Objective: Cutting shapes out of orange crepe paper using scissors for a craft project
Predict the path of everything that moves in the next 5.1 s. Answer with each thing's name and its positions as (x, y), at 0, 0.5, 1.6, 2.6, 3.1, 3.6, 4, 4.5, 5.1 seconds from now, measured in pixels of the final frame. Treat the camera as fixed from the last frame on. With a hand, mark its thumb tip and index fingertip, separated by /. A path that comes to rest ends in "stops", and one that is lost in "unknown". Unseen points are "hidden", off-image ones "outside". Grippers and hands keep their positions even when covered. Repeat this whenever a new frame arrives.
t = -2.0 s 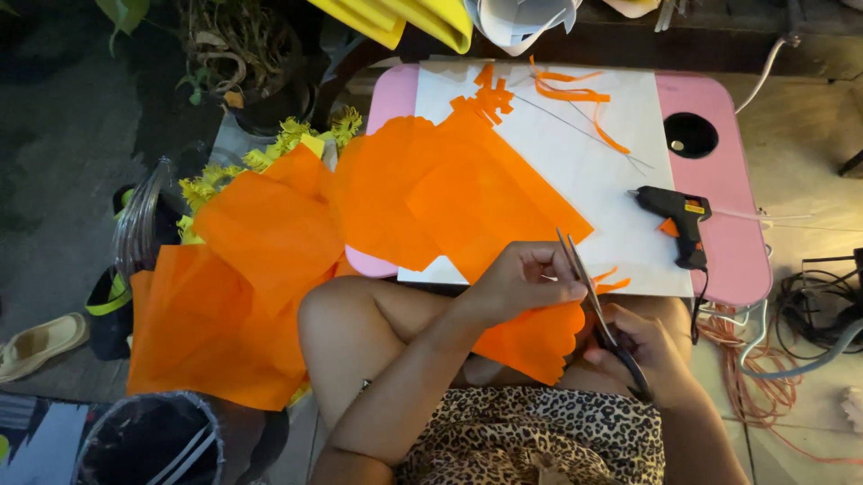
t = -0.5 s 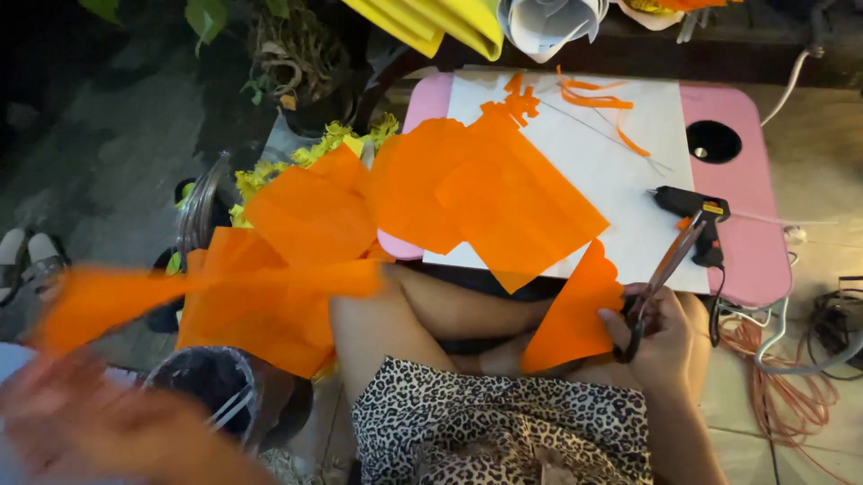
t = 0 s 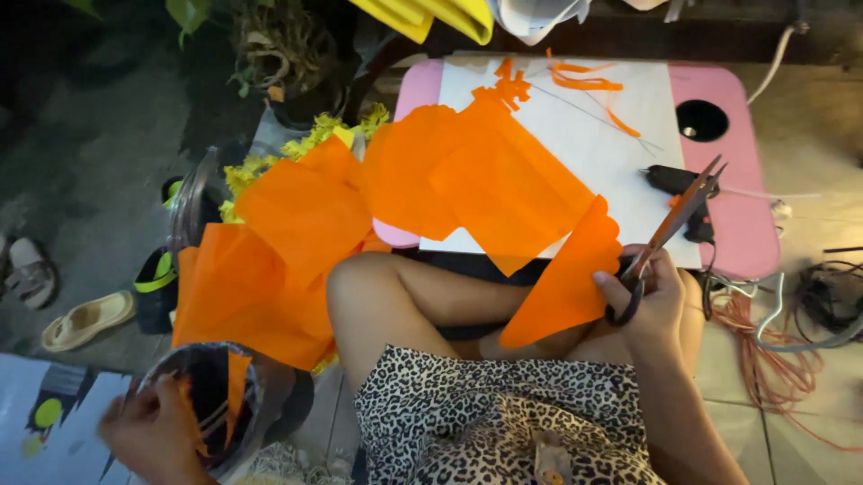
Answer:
black-handled scissors: (653, 249) (650, 239) (605, 192) hidden hidden hidden hidden (552, 192) (552, 192)
scalloped orange paper petal: (569, 280) (554, 299) (529, 213) (586, 152) (576, 154) (577, 161) (573, 179) (485, 288) (477, 331)
rectangular orange paper sheet: (512, 191) (512, 191) (512, 191) (512, 191) (512, 191) (512, 191) (512, 191) (512, 191) (477, 165)
left hand: (154, 381)/(146, 403) (503, 322)/(536, 318) (512, 245)/(508, 236) (544, 186)/(539, 198) (514, 183)/(509, 197) (528, 180)/(521, 203) (528, 183)/(527, 175) (430, 264)/(431, 257) (451, 293)/(451, 294)
right hand: (600, 271)/(623, 259) (586, 277)/(609, 260) (594, 229)/(612, 212) (584, 186)/(572, 171) (606, 168)/(631, 161) (611, 180)/(633, 168) (599, 201)/(618, 186) (518, 326)/(523, 326) (512, 263)/(500, 241)

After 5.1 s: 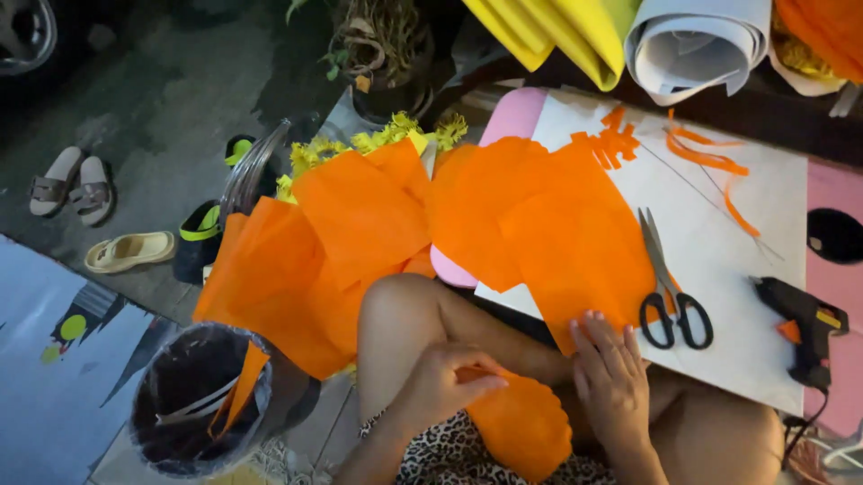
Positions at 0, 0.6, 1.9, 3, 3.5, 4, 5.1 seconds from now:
scalloped orange paper petal: (520, 422) (517, 398) (524, 208) (518, 205) (518, 205) (518, 205) (579, 163)
rectangular orange paper sheet: (583, 249) (655, 222) (669, 304) (626, 299) (454, 340) (408, 317) (400, 294)
left hand: (506, 378)/(506, 377) (493, 355)/(504, 352) (510, 292)/(512, 249) (523, 348)/(542, 343) (407, 334)/(408, 333) (371, 318)/(358, 315) (372, 313)/(362, 325)
right hand: (579, 353)/(573, 327) (704, 291)/(703, 292) (700, 384)/(707, 370) (631, 402)/(621, 405) (571, 278)/(569, 261) (524, 287)/(538, 249) (621, 243)/(621, 256)

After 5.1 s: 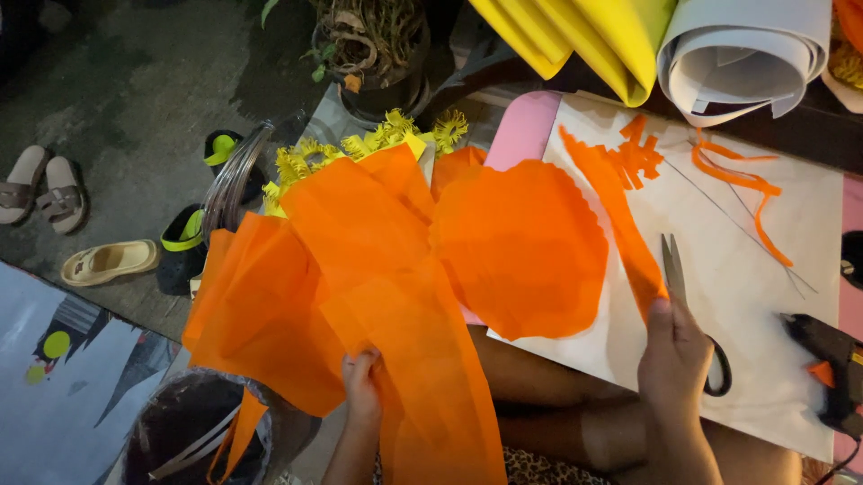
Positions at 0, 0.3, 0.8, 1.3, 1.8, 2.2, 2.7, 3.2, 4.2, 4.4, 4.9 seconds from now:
scalloped orange paper petal: (620, 222) (595, 223) (543, 242) (551, 270) (646, 445) stops
rectangular orange paper sheet: (411, 357) (411, 357) (412, 357) (402, 335) (417, 325) (513, 393) (710, 441) (722, 410) (662, 445) (668, 459) outside
left hand: (377, 352)/(366, 367) (377, 352)/(366, 367) (374, 351)/(366, 364) (371, 352)/(365, 366) (389, 339)/(377, 343) (463, 346)/(440, 319) (508, 345)/(582, 332) (608, 360)/(590, 366) (690, 391)/(650, 347) (718, 440)/(688, 395) outside/(722, 458)
right hand: (660, 302)/(660, 316) (597, 314)/(592, 280) (531, 335)/(539, 298) (521, 346)/(540, 298) (626, 315)/(612, 312) (634, 462)/(637, 405) outside outside/(852, 467) outside outside outside

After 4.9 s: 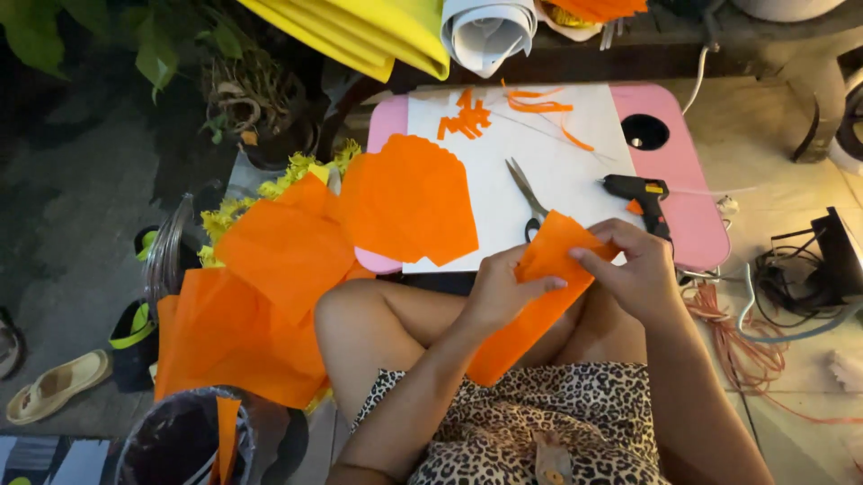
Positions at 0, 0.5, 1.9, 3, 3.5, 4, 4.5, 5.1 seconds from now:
rectangular orange paper sheet: (537, 294) (547, 290) (559, 299) (572, 258) (566, 258) (515, 253) (530, 248) (517, 249)
left hand: (565, 284)/(549, 260) (556, 283)/(543, 273) (556, 299)/(502, 292) (456, 239)/(431, 266) (449, 238)/(445, 233) (415, 211)/(413, 206) (412, 159)/(410, 160) (546, 279)/(546, 291)
right hand: (565, 257)/(588, 246) (585, 254)/(594, 211) (610, 243)/(629, 250) (695, 232)/(706, 257) (682, 238)/(694, 259) (620, 254)/(631, 260) (595, 276)/(606, 299) (582, 292)/(583, 310)

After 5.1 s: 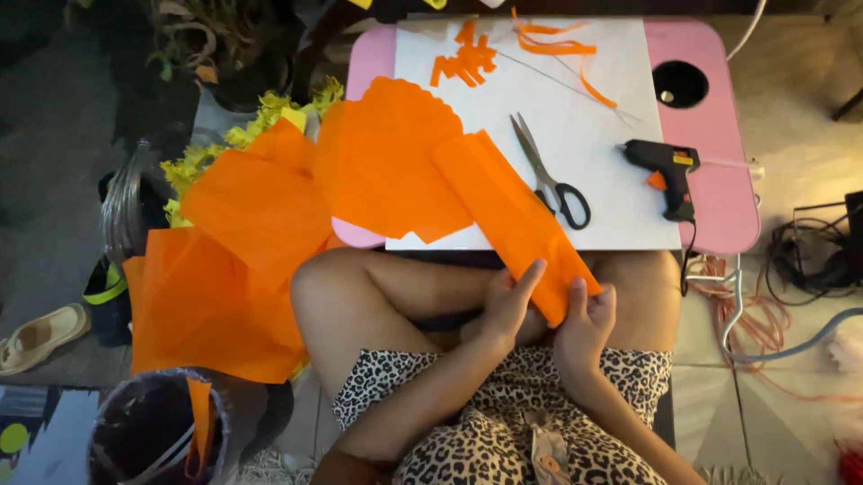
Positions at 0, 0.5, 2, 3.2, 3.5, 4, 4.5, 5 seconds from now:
black-handled scissors: (546, 179) (546, 179) (546, 179) (551, 185) (562, 255) (529, 280) (531, 269) (536, 269)
rectangular orange paper sheet: (515, 225) (525, 228) (517, 231) (485, 157) (485, 151) (497, 158) (506, 169) (509, 170)
left hand: (545, 263)/(544, 274) (559, 260)/(549, 276) (548, 253)/(545, 263) (468, 143)/(467, 145) (463, 133)/(463, 135) (480, 149)/(479, 171) (491, 161)/(488, 185) (497, 165)/(494, 185)
right hand: (585, 279)/(584, 298) (590, 290)/(587, 309) (571, 299)/(577, 315) (555, 205)/(555, 188) (558, 288)/(548, 260) (531, 311)/(511, 280) (527, 303)/(514, 274) (523, 302)/(520, 285)

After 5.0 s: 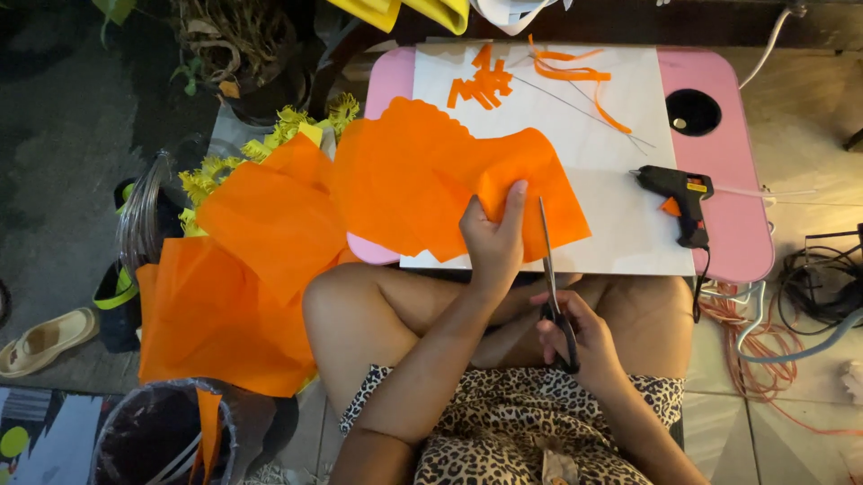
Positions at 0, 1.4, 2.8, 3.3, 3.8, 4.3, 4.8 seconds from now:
black-handled scissors: (553, 290) (584, 280) (588, 299) (592, 298) (593, 298) (595, 298) (612, 297)
rectangular orange paper sheet: (530, 193) (553, 219) (528, 188) (530, 193) (532, 197) (529, 201) (540, 207)
left hand: (519, 187)/(515, 206) (570, 235)/(552, 232) (550, 205)/(533, 200) (552, 210)/(536, 207) (557, 218)/(539, 216) (557, 221)/(536, 214) (565, 233)/(545, 220)
right hand: (538, 322)/(536, 304) (561, 311)/(563, 290) (570, 331)/(571, 305) (568, 330)/(570, 308) (575, 332)/(575, 307) (587, 339)/(567, 310) (587, 326)/(563, 306)

